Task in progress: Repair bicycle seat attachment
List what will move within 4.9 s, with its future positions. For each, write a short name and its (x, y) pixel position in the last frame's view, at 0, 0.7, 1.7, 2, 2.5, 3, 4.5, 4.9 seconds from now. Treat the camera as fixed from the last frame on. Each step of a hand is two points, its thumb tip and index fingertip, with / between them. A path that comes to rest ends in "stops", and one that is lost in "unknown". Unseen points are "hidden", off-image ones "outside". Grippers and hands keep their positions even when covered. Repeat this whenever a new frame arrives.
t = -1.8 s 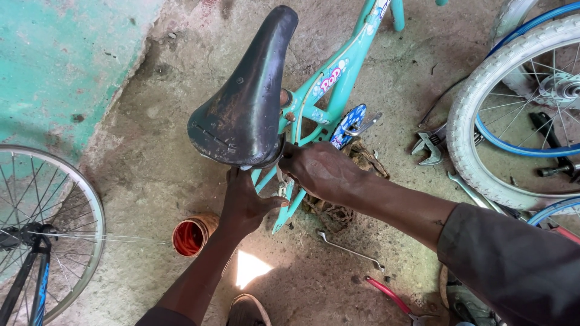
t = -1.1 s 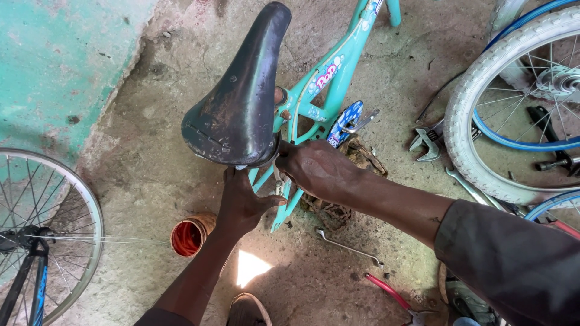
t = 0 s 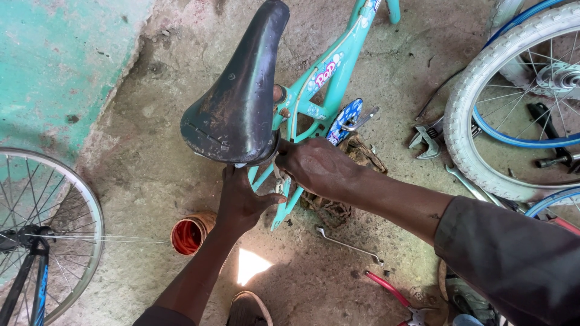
right hand: (284, 163)/(281, 166) (282, 165)/(282, 170) (284, 164)/(282, 168) (282, 166)/(278, 164) (284, 162)/(280, 157) (287, 160)/(275, 153) (284, 161)/(282, 161) (290, 161)/(279, 157)

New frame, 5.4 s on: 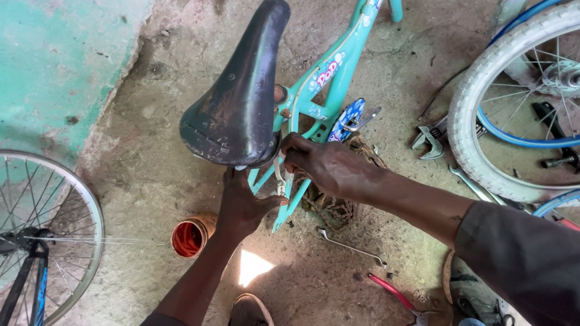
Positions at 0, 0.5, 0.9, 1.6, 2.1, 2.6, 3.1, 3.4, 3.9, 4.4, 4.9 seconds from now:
turquoise child's bicycle frame with black saddle: (295, 98) (297, 98) (296, 97) (297, 98) (296, 97) (297, 97) (298, 94) (295, 95) (291, 90) stops
left hand: (286, 201)/(247, 153) (286, 187)/(296, 190) (286, 190)/(282, 194) (295, 188)/(251, 144) (282, 185)/(265, 159) (285, 190)/(273, 172) (289, 193)/(277, 164) (287, 191)/(281, 168) (281, 182)/(275, 174) (281, 182)/(275, 174) (280, 180)/(272, 177)
right hand: (292, 159)/(284, 164) (289, 171)/(287, 170) (290, 176)/(282, 170) (286, 173)/(274, 168) (288, 179)/(284, 178) (288, 171)/(281, 168) (283, 172)/(284, 174) (272, 145)/(281, 167) (279, 158)/(275, 164) (283, 157)/(277, 163) (275, 149)/(282, 163)

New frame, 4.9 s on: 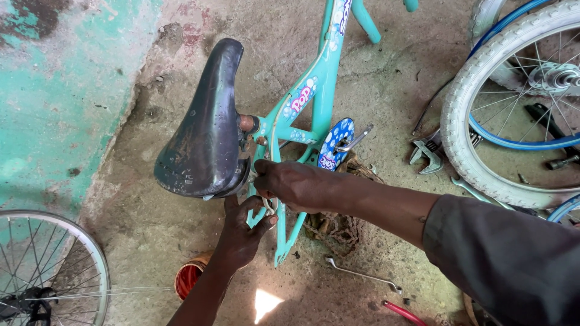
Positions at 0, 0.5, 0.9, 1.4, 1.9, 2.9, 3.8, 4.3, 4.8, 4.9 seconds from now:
turquoise child's bicycle frame with black saddle: (273, 124) (274, 126) (274, 126) (273, 125) (274, 126) (275, 126) (275, 126) (273, 126) (281, 126) (284, 134)
left hand: (275, 215)/(268, 212) (276, 217)/(271, 210) (277, 219)/(267, 214) (275, 219)/(267, 213) (281, 218)/(271, 215) (278, 217)/(268, 212) (277, 217)/(268, 214) (273, 216)/(267, 211) (270, 216)/(251, 204) (270, 214)/(249, 200)
right hand: (265, 186)/(274, 199) (267, 193)/(274, 204) (275, 187)/(262, 196) (277, 185)/(256, 191) (278, 185)/(257, 191) (276, 192)/(262, 197) (274, 194)/(273, 207) (277, 192)/(265, 203) (288, 191)/(279, 183) (295, 198)/(289, 189)

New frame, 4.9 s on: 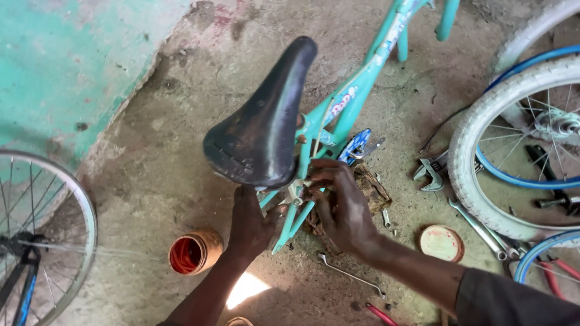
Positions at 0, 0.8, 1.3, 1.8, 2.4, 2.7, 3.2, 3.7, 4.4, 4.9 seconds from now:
turquoise child's bicycle frame with black saddle: (315, 125) (321, 123) (323, 121) (324, 116) (323, 117) (323, 116) (322, 115) (323, 119) (321, 115) (321, 111)
right hand: (318, 186)/(313, 177) (298, 204)/(302, 216) (295, 211)/(296, 218) (314, 115)/(316, 138) (322, 124)/(317, 144) (319, 128)/(314, 148) (317, 130)/(308, 150) (324, 124)/(311, 138) (319, 131)/(318, 140) (308, 148)/(308, 145)

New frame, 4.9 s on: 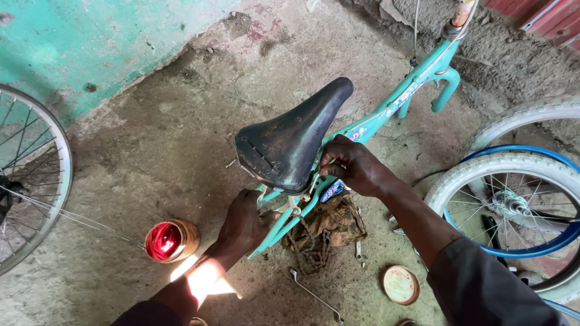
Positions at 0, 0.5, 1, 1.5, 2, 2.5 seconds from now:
right hand: (319, 171)/(319, 169) (317, 174)/(324, 177) (316, 180)/(325, 182) (312, 185)/(328, 185) (309, 189)/(322, 187) (325, 200)/(323, 197)

